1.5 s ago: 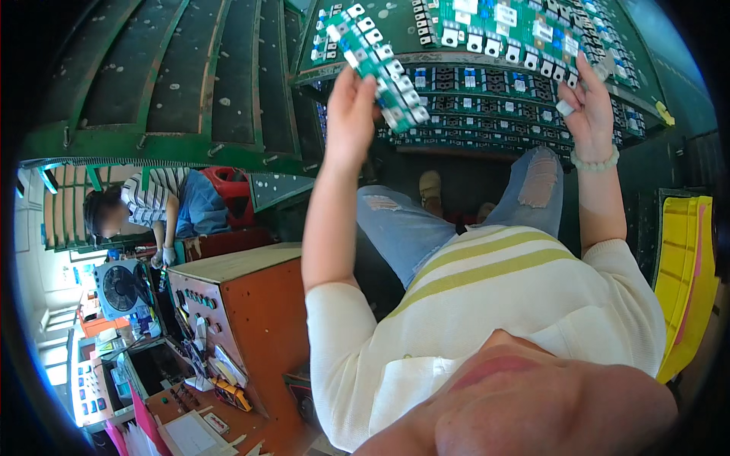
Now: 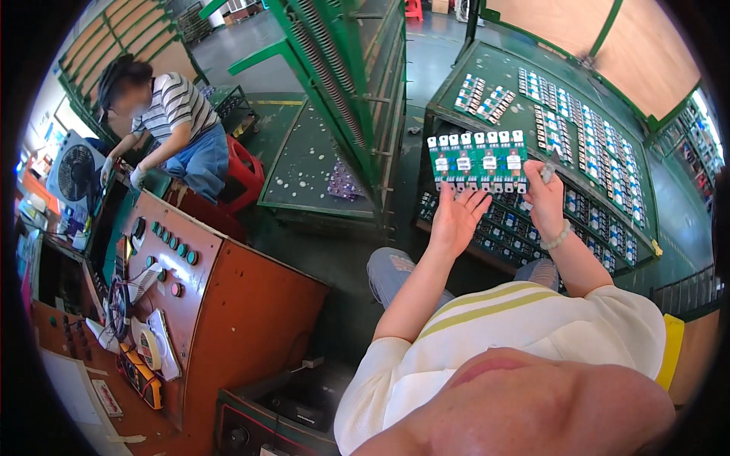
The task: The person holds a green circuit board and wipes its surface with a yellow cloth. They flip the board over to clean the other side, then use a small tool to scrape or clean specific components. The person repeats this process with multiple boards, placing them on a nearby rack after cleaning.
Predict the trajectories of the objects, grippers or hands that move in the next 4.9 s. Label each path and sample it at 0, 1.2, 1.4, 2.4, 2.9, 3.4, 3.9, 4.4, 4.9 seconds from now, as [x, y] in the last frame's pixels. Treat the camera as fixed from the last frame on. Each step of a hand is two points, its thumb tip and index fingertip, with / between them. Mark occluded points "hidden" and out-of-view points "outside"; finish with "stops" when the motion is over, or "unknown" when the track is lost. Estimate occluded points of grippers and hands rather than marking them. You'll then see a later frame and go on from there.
wide green circuit board: [479, 163] [414, 212] [425, 218] [404, 242] [450, 238] [544, 226] [581, 255] [584, 235] [533, 189]
small metal scraper tool: [549, 170] [474, 249] [487, 251] [461, 251] [520, 256] [576, 265] [599, 286] [602, 272] [582, 221]
yellow tape strip: hidden [431, 201] [442, 206] [417, 230] [468, 228] [553, 227] [584, 257] [589, 238] [549, 182]
yellow tape strip: hidden [399, 216] [412, 224] [393, 247] [433, 243] [537, 221] [580, 248] [580, 228] [514, 190]
bunch of yellow tape squares: hidden [434, 241] [445, 250] [426, 272] [477, 262] [541, 251] [574, 276] [577, 261] [544, 229]
left hand: [441, 182]/[466, 180] [380, 206]/[420, 181] [391, 210]/[432, 189] [370, 236]/[410, 211] [414, 224]/[460, 208] [543, 199]/[555, 203] [584, 230]/[592, 242] [587, 207]/[593, 211] [506, 164]/[542, 154]
right hand: [528, 164]/[524, 167] [457, 252]/[459, 245] [465, 260]/[469, 252] [438, 262]/[438, 258] [499, 259]/[499, 255] [573, 262]/[570, 257] [602, 280]/[599, 278] [601, 270]/[600, 259] [587, 234]/[583, 214]

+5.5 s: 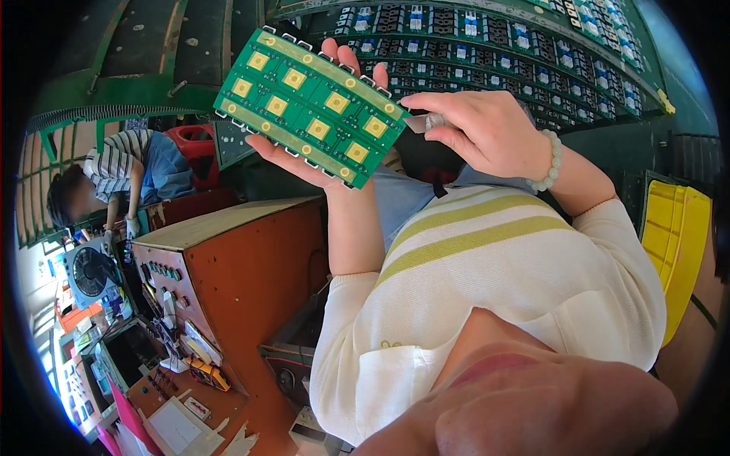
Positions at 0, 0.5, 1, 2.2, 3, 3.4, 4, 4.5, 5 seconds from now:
wide green circuit board: [311, 107] [319, 114] [351, 111] [336, 109] [330, 117] [361, 112] [405, 92] [427, 86] [400, 80]
small metal scraper tool: [424, 122] [420, 127] hidden hidden hidden hidden hidden [658, 118] [505, 97]
yellow tape strip: [332, 73] [339, 76] [418, 20] [357, 144] [366, 146] [391, 65] [632, 89] [667, 106] [672, 108]
yellow tape strip: [287, 140] [296, 147] [329, 130] [311, 121] [309, 128] [377, 61] [631, 87] [667, 106] [672, 108]
bunch of yellow tape squares: [375, 127] [384, 136] [404, 149] [392, 126] [405, 138] [411, 145] [435, 134] [451, 130] [447, 128]
left hand: [245, 140]/[288, 52] [252, 144]/[305, 56] [293, 120]/[361, 63] [285, 122]/[338, 67] [279, 135]/[329, 76] [316, 114]/[368, 73] [358, 79]/[415, 56] [383, 67]/[437, 49] [330, 77]/[412, 32]
right hand: [436, 135]/[411, 104] [434, 136]/[414, 118] [501, 28]/[463, 1] [406, 171]/[373, 161] [404, 166]/[373, 159] [442, 60]/[411, 37] unknown

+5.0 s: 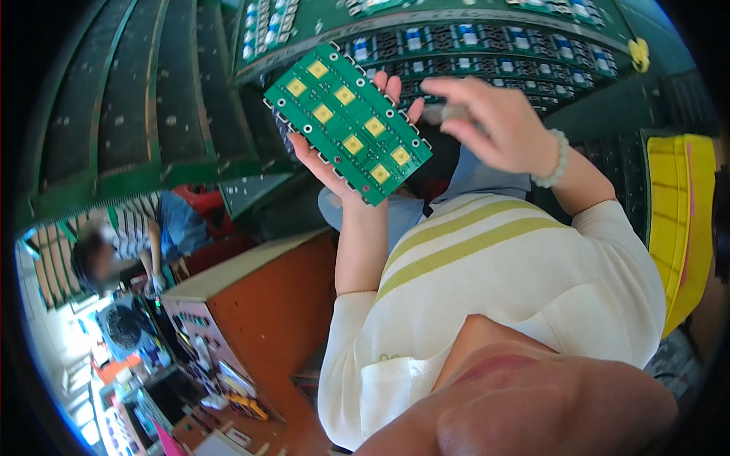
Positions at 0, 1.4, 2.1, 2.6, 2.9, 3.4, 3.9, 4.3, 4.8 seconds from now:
wide green circuit board: [347, 123] [303, 172] [303, 169] [315, 166] [315, 170] [342, 165] [340, 166] [344, 167] [349, 161]
small metal scraper tool: [443, 113] [389, 162] [380, 164] [374, 165] [377, 167] [382, 113] [369, 142] [371, 142] [352, 109]
bunch of yellow tape squares: [400, 155] [365, 183] [361, 163] [348, 159] [350, 163] [352, 104] [341, 136] [347, 135] [324, 101]
left hand: [286, 138]/[347, 74] [252, 204]/[281, 127] [254, 199]/[285, 121] [260, 196]/[300, 115] [261, 204]/[301, 117] [283, 185]/[322, 123] [280, 196]/[323, 135] [284, 198]/[326, 128] [285, 191]/[341, 122]
right hand: [450, 124]/[430, 88] [405, 174]/[372, 160] [405, 169]/[373, 163] [397, 171]/[365, 162] [390, 177]/[363, 165] [398, 121]/[363, 106] [388, 151]/[353, 137] [392, 146]/[362, 136] [368, 113]/[337, 101]

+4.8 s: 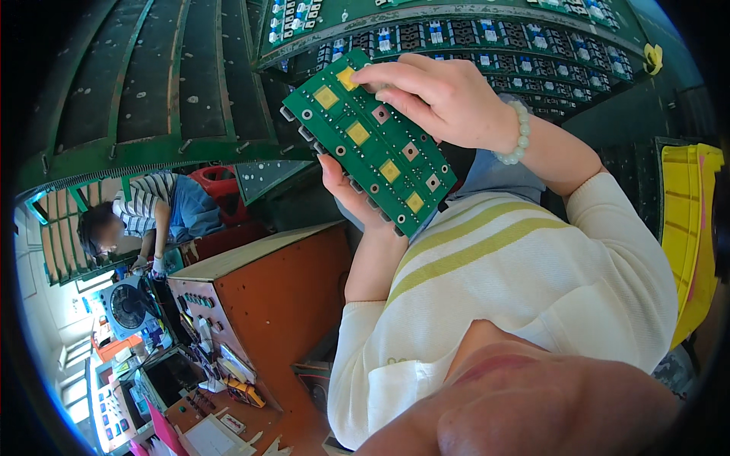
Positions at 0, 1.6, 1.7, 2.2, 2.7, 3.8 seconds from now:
wide green circuit board: [370, 139] [375, 137] [373, 136] [386, 135] [352, 133] [346, 140]
small metal scraper tool: [375, 88] [360, 101] [358, 102] [386, 70] [370, 126] [375, 141]
bunch of yellow tape squares: [348, 79] [334, 92] [332, 90] [358, 65] [342, 120] [352, 137]
left hand: [303, 165]/[364, 101] [320, 150]/[370, 102] [322, 150]/[373, 100] [334, 140]/[396, 97] [297, 159]/[341, 106] [294, 155]/[338, 97]
right hand: [390, 93]/[361, 78] [371, 111]/[349, 98] [374, 106]/[350, 95] [410, 76]/[378, 57] [392, 130]/[358, 119] [398, 140]/[368, 134]

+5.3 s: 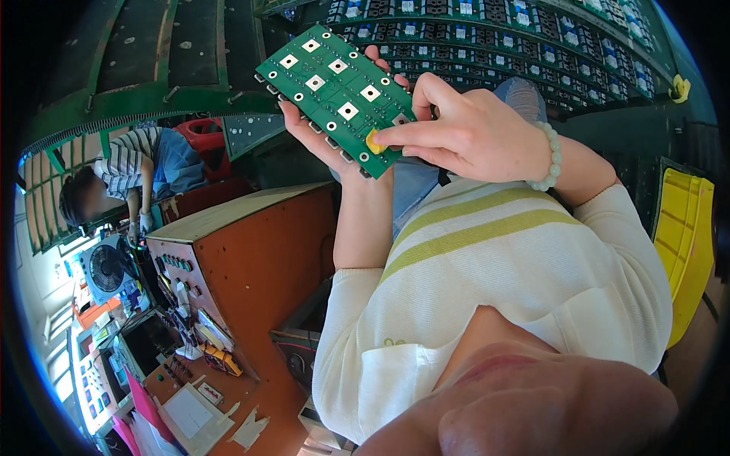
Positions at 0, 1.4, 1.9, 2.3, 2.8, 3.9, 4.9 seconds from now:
wide green circuit board: [339, 99] [357, 101] [384, 70] [433, 58] [420, 60] [327, 129] [336, 122]
small metal scraper tool: [396, 147] [406, 112] [587, 38] [642, 72] [676, 104] [534, 26] [530, 31]
bunch of yellow tape squares: [375, 141] [374, 110] [580, 9] [683, 78] [680, 90] stops
left hand: [277, 108]/[335, 46] [294, 100]/[343, 50] [308, 82]/[398, 27] [351, 47]/[447, 10] [346, 59]/[449, 16] [275, 150]/[335, 73] [271, 159]/[354, 58]
right hand: [421, 153]/[387, 143] [424, 119]/[392, 106] [591, 42]/[581, 17] [676, 91]/[682, 83] [667, 88]/[680, 89] [519, 27]/[501, 18] [515, 32]/[498, 24]

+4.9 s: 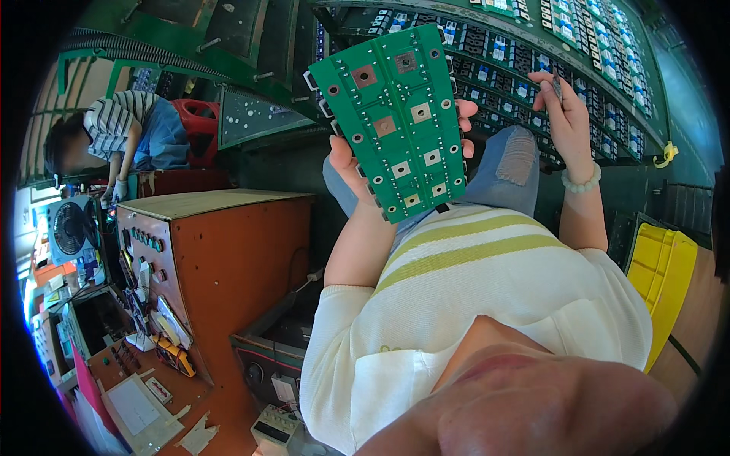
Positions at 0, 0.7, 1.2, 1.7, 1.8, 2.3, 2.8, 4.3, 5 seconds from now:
wide green circuit board: [395, 121] [385, 140] [384, 143] [386, 141] [387, 141] [386, 141] [386, 119] [399, 145] [400, 152]
small metal scraper tool: [557, 88] [547, 88] [545, 90] [545, 92] [544, 92] [542, 92] [528, 91] [413, 94] [424, 99]
left hand: [317, 138]/[424, 69] [304, 132]/[412, 76] [301, 131]/[422, 80] [302, 126]/[416, 74] [300, 126]/[427, 77] [299, 122]/[420, 68] [310, 105]/[401, 54] [317, 134]/[433, 94] [316, 139]/[441, 103]

